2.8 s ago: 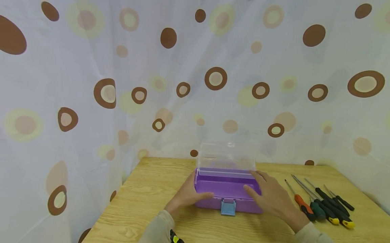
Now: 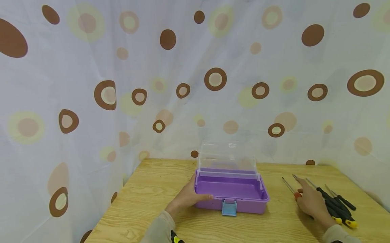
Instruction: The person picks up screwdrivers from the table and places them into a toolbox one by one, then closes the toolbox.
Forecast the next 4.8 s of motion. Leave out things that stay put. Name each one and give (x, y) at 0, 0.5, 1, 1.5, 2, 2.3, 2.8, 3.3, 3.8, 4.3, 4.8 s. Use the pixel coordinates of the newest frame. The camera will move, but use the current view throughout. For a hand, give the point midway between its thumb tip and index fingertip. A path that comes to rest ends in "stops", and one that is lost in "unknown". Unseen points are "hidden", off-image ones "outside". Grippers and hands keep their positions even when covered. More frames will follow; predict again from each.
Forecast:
orange and black screwdriver: (297, 196) (295, 194) (293, 189) (288, 183) (278, 179) (271, 177) (260, 177) (252, 179) (238, 182) (233, 184) hidden
right hand: (298, 184) (296, 184) (296, 179) (292, 173) (284, 168) (278, 165) (267, 164) (256, 165) (242, 169) (234, 173) (235, 168)

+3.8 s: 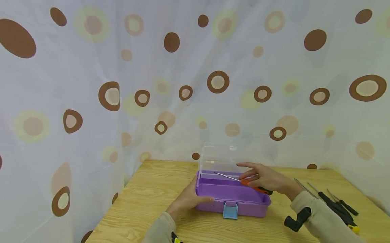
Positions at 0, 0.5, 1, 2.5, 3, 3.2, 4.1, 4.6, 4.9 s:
orange and black screwdriver: (245, 182) (238, 185) hidden hidden hidden hidden hidden hidden hidden
right hand: (244, 171) (236, 175) (236, 171) (264, 168) (280, 169) (288, 171) (312, 187) (311, 195) (309, 199)

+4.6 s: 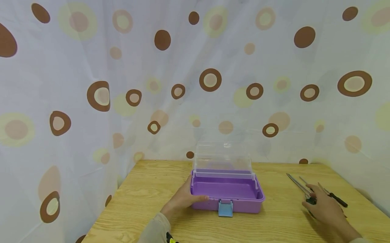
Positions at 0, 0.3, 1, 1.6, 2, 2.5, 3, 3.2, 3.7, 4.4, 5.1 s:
stubby dark green screwdriver: (311, 202) (311, 202) (307, 201) (305, 200) (299, 195) (282, 183) (264, 173) (256, 172) (244, 180) (241, 186) (249, 198)
right hand: (303, 190) (301, 194) (303, 189) (305, 187) (301, 179) (283, 167) (266, 160) (257, 159) (245, 168) (242, 175) (245, 169)

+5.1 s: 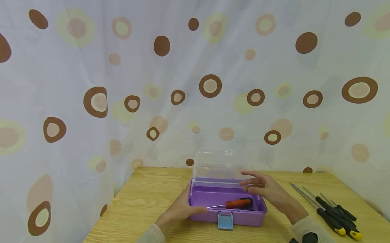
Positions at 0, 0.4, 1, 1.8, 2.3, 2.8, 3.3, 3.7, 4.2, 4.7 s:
right hand: (246, 177) (247, 177) (250, 175) (272, 176) (286, 178) (297, 182) (308, 191) (317, 193) (318, 201) (318, 204)

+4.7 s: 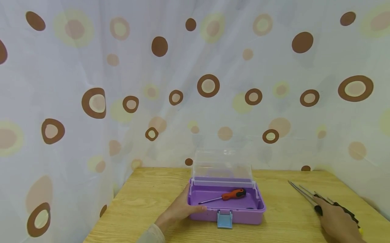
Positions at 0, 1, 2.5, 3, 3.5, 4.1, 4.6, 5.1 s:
long black and yellow screwdriver: (318, 209) (318, 204) (317, 201) (314, 196) (308, 193) (301, 192) (287, 191) (267, 189)
right hand: (316, 202) (322, 197) (321, 195) (320, 190) (318, 189) (314, 185) (300, 182) (279, 179)

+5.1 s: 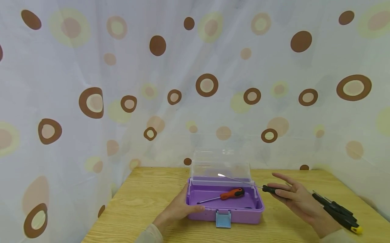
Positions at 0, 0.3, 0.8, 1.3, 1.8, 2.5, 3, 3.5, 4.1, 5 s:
long black and yellow screwdriver: (266, 188) (254, 191) (243, 191) (237, 196) (238, 205) hidden hidden hidden hidden hidden
right hand: (278, 179) (266, 180) (254, 180) (246, 182) (246, 178) (250, 174) (252, 174) (260, 174) (288, 176) (326, 188)

